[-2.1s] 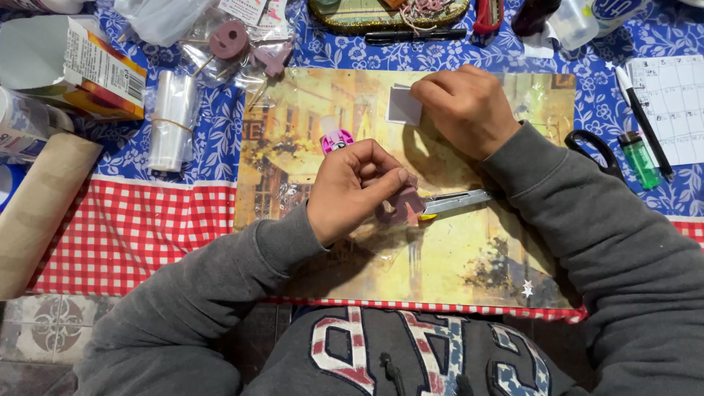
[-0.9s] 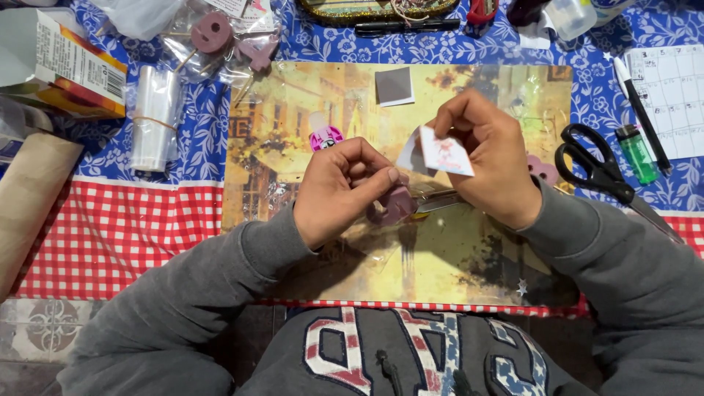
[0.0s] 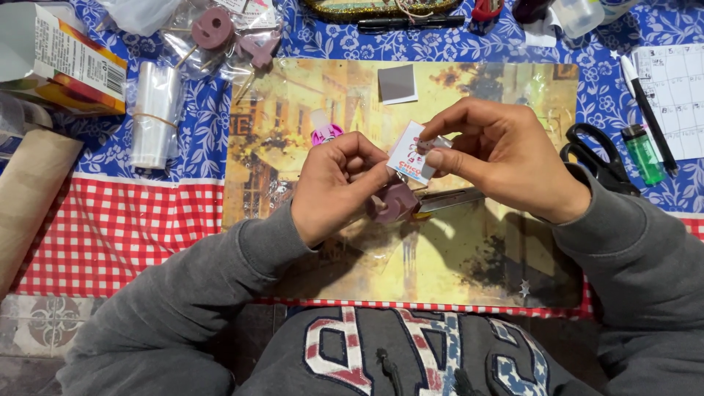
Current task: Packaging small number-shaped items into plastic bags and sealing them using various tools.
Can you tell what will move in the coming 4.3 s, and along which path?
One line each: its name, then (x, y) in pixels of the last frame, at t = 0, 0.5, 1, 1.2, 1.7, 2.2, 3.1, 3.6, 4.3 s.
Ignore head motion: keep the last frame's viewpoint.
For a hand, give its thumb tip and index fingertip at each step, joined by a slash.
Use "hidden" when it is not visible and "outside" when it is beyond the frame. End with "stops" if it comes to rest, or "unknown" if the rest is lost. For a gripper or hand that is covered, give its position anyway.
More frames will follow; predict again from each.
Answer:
folded printed label card: (417, 153) (419, 159) (425, 162) (423, 163) (442, 146) (413, 148) (416, 153) (416, 154) (411, 164)
right hand: (433, 159)/(422, 135) (422, 169)/(415, 147) (426, 204)/(402, 149) (428, 199)/(404, 147) (434, 140)/(454, 119) (425, 163)/(416, 140) (432, 168)/(422, 154) (430, 176)/(421, 160) (423, 176)/(414, 164)

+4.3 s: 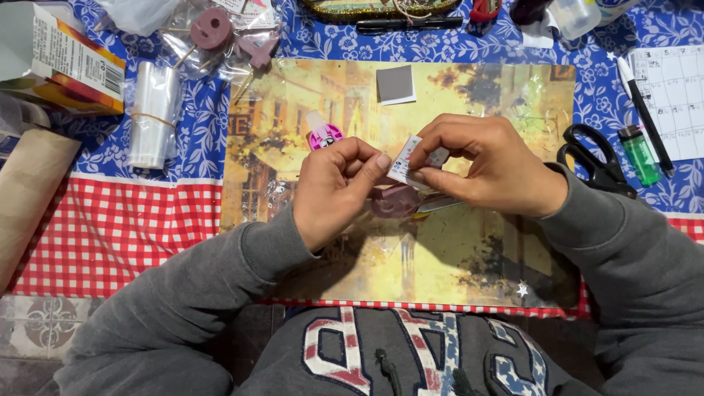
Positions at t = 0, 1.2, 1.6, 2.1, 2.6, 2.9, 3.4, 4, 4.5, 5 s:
mauve number 5 candle in clear bag: (394, 201) (393, 205) (395, 203) (394, 205) (396, 212) (394, 215) (389, 211) (385, 207) (385, 217) (386, 218)
folded printed label card: (410, 162) (412, 159) (412, 158) (412, 159) (416, 165) (413, 166) (411, 164) (406, 159) (414, 173) (414, 175)
yellow and metal stapler: (440, 205) (440, 205) (440, 205) (440, 205) (440, 205) (440, 205) (430, 206) (464, 164) (461, 155) (458, 144)
left hand: (382, 160)/(385, 167) (391, 172)/(394, 165) (391, 171)/(393, 165) (391, 173)/(394, 165) (394, 180)/(397, 173) (394, 183)/(395, 174) (394, 179)/(393, 168) (389, 174)/(389, 165) (393, 185)/(397, 175) (393, 185)/(393, 176)
right hand: (423, 175)/(414, 162) (428, 185)/(420, 146) (432, 182)/(428, 140) (425, 170)/(415, 136) (418, 184)/(403, 141) (416, 190)/(399, 146) (452, 210)/(430, 186) (477, 169)/(475, 150) (464, 178)/(466, 146) (473, 147)/(443, 136)

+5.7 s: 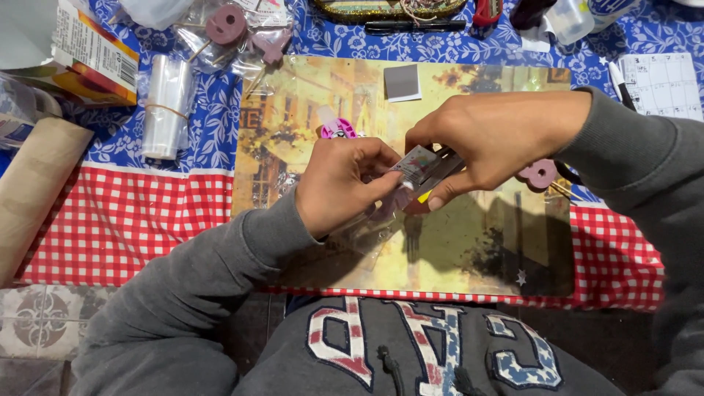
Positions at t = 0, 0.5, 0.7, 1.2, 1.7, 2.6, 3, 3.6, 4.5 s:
folded printed label card: (414, 166) (414, 167) (414, 169) (411, 176) (408, 182) (413, 174) (417, 175) (425, 178) (431, 187)
yellow and metal stapler: (437, 176) (427, 179) (428, 181) (419, 184) (411, 191) (449, 154) (452, 150) (459, 134) (465, 133)
left hand: (396, 176)/(399, 167) (400, 180)/(399, 172) (397, 180)/(399, 169) (395, 178)/(396, 169) (398, 190)/(396, 180) (401, 182)/(401, 174) (396, 173)/(403, 171) (399, 181)/(400, 176) (402, 186)/(407, 180)
right hand: (430, 217)/(418, 166) (422, 211)/(398, 172) (420, 220)/(389, 174) (420, 209)/(409, 177) (421, 202)/(418, 184) (429, 188)/(427, 171) (433, 182)/(439, 165) (459, 150)/(451, 121) (457, 155)/(459, 125)

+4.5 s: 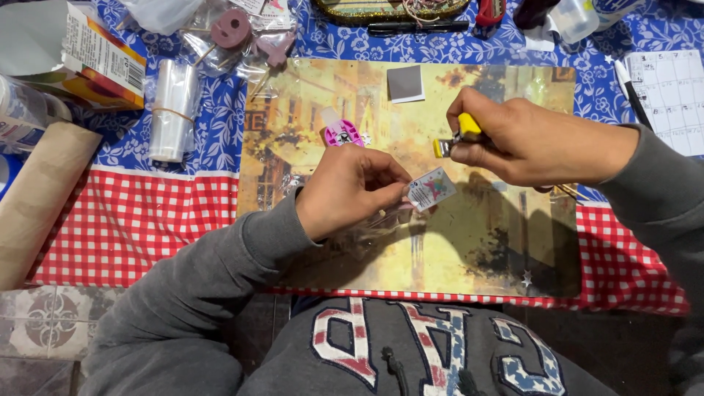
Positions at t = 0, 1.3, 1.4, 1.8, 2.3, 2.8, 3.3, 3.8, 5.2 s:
mauve number 5 candle in clear bag: (387, 218) (379, 213) (379, 213) (379, 211) (379, 212) (381, 214) (381, 216) hidden (353, 136)
folded printed label card: (431, 189) (413, 172) (413, 171) (412, 173) (411, 174) (414, 179) (413, 181) hidden (365, 93)
yellow and metal stapler: (462, 135) (424, 180) (423, 178) (422, 180) (419, 181) (423, 185) (421, 187) (403, 198) hidden
left hand: (402, 188)/(407, 183) (396, 175)/(399, 169) (396, 176)/(399, 167) (396, 178)/(398, 168) (398, 181)/(396, 171) (401, 184)/(391, 167) (401, 185)/(391, 169) (408, 208)/(392, 184) (354, 104)/(354, 99)
right hand: (456, 158)/(458, 128) (420, 215)/(412, 170) (417, 217)/(414, 170) (421, 216)/(411, 176) (418, 221)/(413, 177) (420, 222)/(410, 185) (419, 222)/(412, 186) (424, 214)/(405, 199) (410, 202)/(401, 160)

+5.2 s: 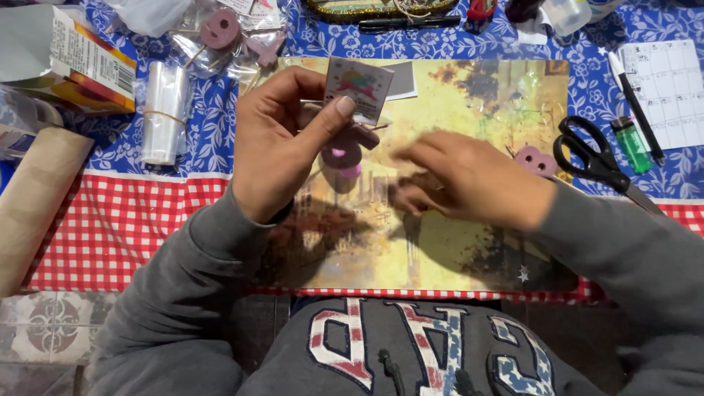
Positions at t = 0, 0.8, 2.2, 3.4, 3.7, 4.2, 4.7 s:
mauve number 5 candle in clear bag: (347, 134) (378, 189) (401, 218) stops
folded printed label card: (357, 91) (405, 135) (427, 181) (424, 184) (424, 181) (426, 178) (419, 185)
pink star paper punch: (342, 157) (453, 120) (444, 178) (438, 188) (437, 186) (434, 184) (427, 172)
left hand: (347, 103)/(347, 98) (386, 148)/(382, 145) (411, 187)/(409, 185) (408, 191)/(410, 192) (406, 189)/(408, 192) (407, 188)/(408, 189) (398, 180)/(398, 182)
right hand: (406, 200)/(396, 158) (490, 72)/(424, 111) (443, 140)/(423, 154) (436, 105)/(435, 173) (438, 105)/(432, 161) (430, 109)/(428, 152) (418, 105)/(424, 142)

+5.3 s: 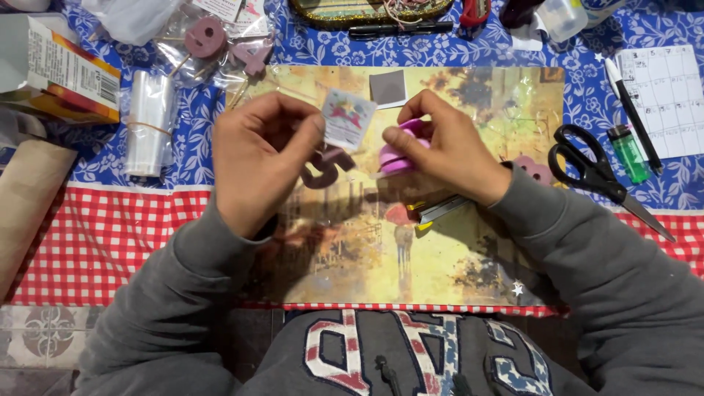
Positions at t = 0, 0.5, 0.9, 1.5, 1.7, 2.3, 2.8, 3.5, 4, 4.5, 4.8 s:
mauve number 5 candle in clear bag: (327, 167) (257, 107) (205, 25) (197, 11) stops
folded printed label card: (345, 120) (257, 45) outside (233, 3) stops
pink star paper punch: (403, 148) (376, 159) (377, 160) (380, 150) stops
empty clear plastic bag: (526, 97) (526, 97) (526, 97) (497, 93) (489, 92) (495, 50) (408, 145) (408, 168) (392, 178) (384, 182) (383, 198)
left hand: (317, 120)/(321, 121) (230, 47)/(230, 47) outside (315, 14)/outside (395, 80)/(392, 57) (379, 140)/(376, 127) (387, 147)/(389, 133) (398, 172)/(377, 106) (395, 166)/(392, 151) (380, 149)/(393, 129) (389, 161)/(382, 151)
right hand: (390, 137)/(404, 129) (380, 164)/(391, 146) (380, 161)/(389, 145) (449, 85)/(459, 76) (508, 76)/(518, 54) (517, 58)/(528, 51) (448, 174)/(434, 149) (436, 140)/(422, 111) (420, 159)/(411, 117) (505, 111)/(497, 80) (495, 173)/(498, 145)

